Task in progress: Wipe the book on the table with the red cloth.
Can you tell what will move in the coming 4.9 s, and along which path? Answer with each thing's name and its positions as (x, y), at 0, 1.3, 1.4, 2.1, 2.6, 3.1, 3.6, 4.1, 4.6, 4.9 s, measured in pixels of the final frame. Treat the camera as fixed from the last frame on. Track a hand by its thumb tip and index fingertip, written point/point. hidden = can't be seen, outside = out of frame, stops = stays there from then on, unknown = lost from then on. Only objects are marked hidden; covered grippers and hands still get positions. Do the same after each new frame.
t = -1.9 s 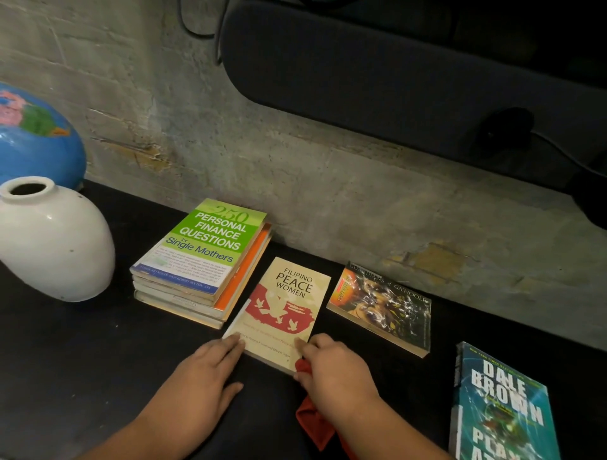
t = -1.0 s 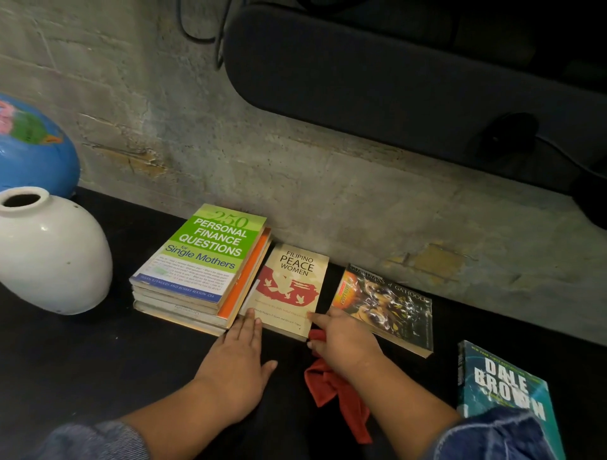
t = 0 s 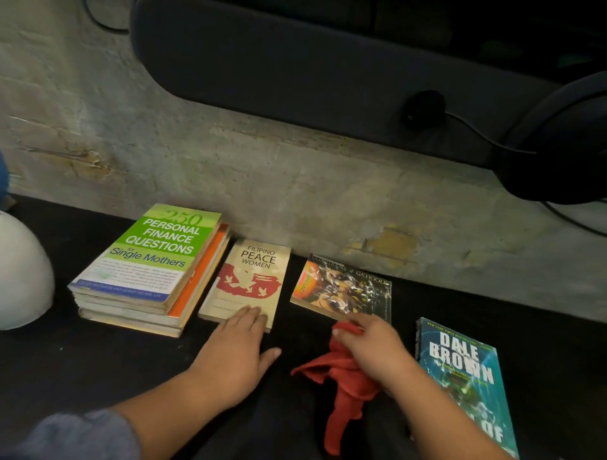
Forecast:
Guardians of Ga'Hoole owl book: (343, 290) (327, 404) stops
red cloth: (343, 379) outside outside (387, 446) outside outside (391, 447) (393, 431) (391, 413) (387, 406)
left hand: (283, 343)/(270, 302) (278, 414)/(270, 406) (279, 421)/(268, 352) (275, 449)/(273, 348) stops
right hand: (332, 330)/(340, 314) (398, 445)/(402, 426) (401, 427)/(407, 411) (371, 391)/(363, 369) (380, 417)/(358, 390) (373, 418)/(351, 394) (372, 390)/(357, 370) (374, 371)/(360, 354) (371, 360)/(355, 346) (367, 354)/(352, 339)

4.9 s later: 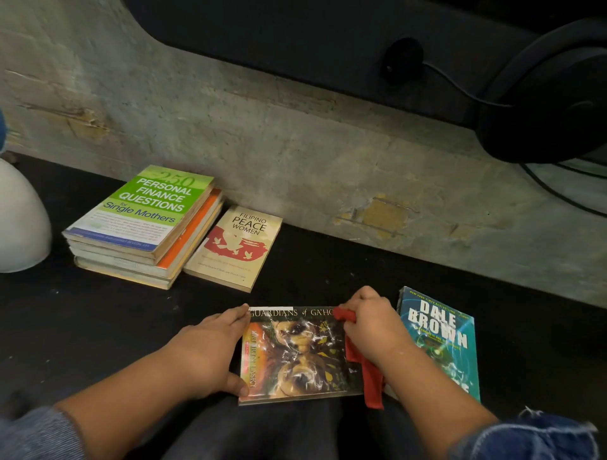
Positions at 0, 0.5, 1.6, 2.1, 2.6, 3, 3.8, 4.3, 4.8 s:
red cloth: (361, 361) (366, 376) (364, 410) (363, 381) (350, 383) (346, 370) (356, 386) (370, 372) (342, 365)
right hand: (346, 314)/(334, 300) (342, 333)/(324, 322) (324, 363)/(314, 351) (332, 328)/(324, 316) (316, 335)/(307, 327) (317, 321)/(308, 312) (319, 346)/(311, 343) (347, 325)/(341, 317) (311, 324)/(301, 312)

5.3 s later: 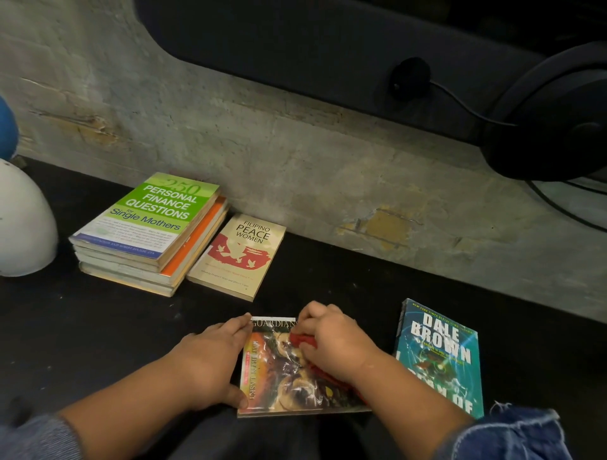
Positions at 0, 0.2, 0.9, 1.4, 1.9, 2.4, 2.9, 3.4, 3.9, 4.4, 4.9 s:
red cloth: (318, 370) (309, 353) (338, 399) (364, 423) (348, 443) (351, 441) (339, 429) (331, 435) (326, 433) (328, 421) (306, 437)
right hand: (298, 337)/(287, 325) (297, 327)/(289, 316) (302, 366)/(290, 356) (335, 379)/(325, 368) (319, 406)/(309, 395) (317, 396)/(308, 390) (312, 379)/(301, 370) (298, 387)/(288, 376) (294, 387)/(281, 374) (297, 367)/(286, 355) (278, 400)/(263, 388)

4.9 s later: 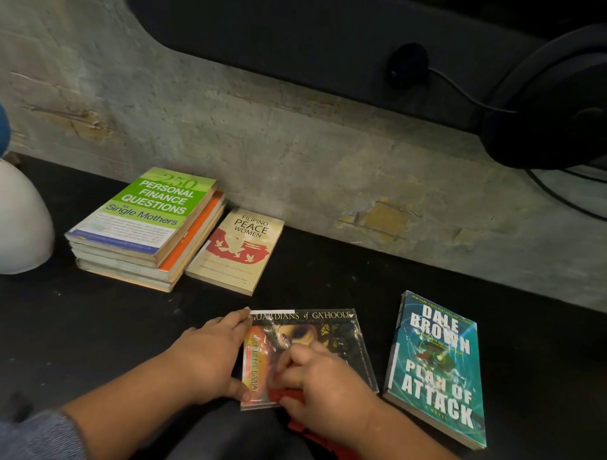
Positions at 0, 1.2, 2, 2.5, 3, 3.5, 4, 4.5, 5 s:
red cloth: (306, 429) (319, 397) (311, 416) (305, 418) (349, 399) (322, 392) (312, 380) (309, 393) (309, 368)
right hand: (278, 393)/(263, 381) (292, 343)/(281, 327) (273, 373)/(261, 363) (269, 369)/(257, 360) (325, 349)/(313, 338) (295, 336)/(287, 322) (287, 327)/(278, 317) (280, 345)/(269, 336) (287, 312)/(280, 299)

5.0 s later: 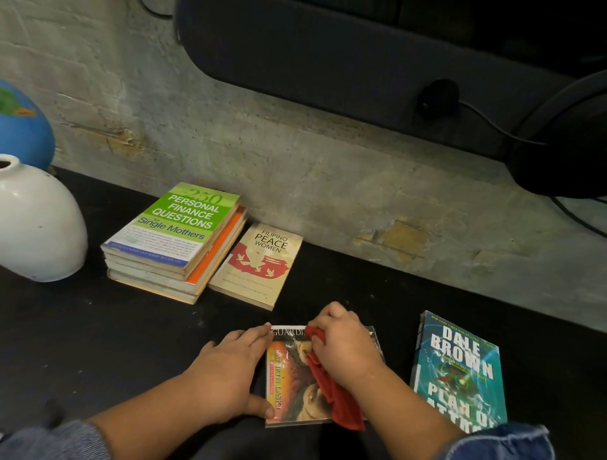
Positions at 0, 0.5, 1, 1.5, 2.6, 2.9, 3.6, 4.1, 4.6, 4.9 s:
red cloth: (330, 387) (321, 394) (320, 401) (319, 399) (316, 421) (353, 331) (332, 363) (359, 341) (310, 324) (288, 324)
left hand: (275, 411)/(278, 323) (276, 411)/(278, 323) (275, 412)/(278, 323) (275, 412)/(277, 323) (275, 411)/(279, 323) (275, 410)/(278, 323) (276, 411)/(278, 323) (275, 411)/(278, 322) (275, 412)/(273, 317) (275, 410)/(269, 314)
right hand: (309, 328)/(301, 315) (288, 341)/(278, 330) (284, 352)/(273, 338) (289, 350)/(279, 340) (282, 385)/(267, 375) (338, 307)/(322, 280) (323, 374)/(314, 355) (358, 342)/(357, 320) (305, 328)/(304, 315) (286, 326)/(280, 315)

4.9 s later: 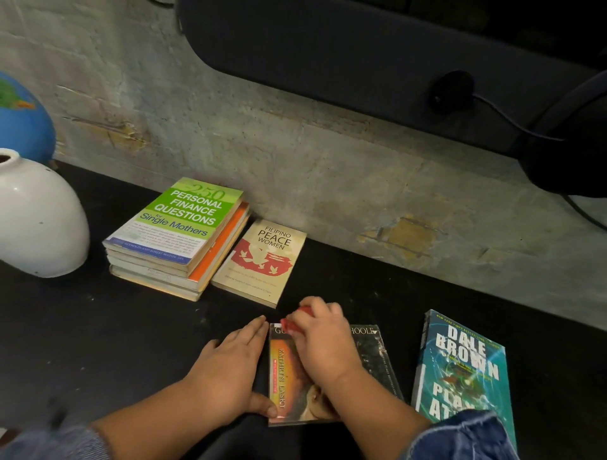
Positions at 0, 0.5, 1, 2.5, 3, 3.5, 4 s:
Guardians of Ga'Hoole owl book: (330, 373) (330, 372) (331, 374) (329, 373) (328, 376) (320, 339) (264, 262)
red cloth: (291, 322) (350, 325) (335, 342) (388, 386) (397, 434) (363, 450) (284, 367)
left hand: (278, 410)/(272, 312) (276, 409)/(283, 320) (278, 382)/(284, 322) (283, 378)/(288, 318) (283, 376)/(282, 325) (263, 321)/(266, 318) (231, 299)/(230, 281)
right hand: (289, 325)/(283, 313) (348, 326)/(347, 314) (329, 347)/(325, 328) (401, 397)/(385, 369) (361, 386)/(374, 399) (330, 400)/(332, 405) (270, 323)/(290, 297)

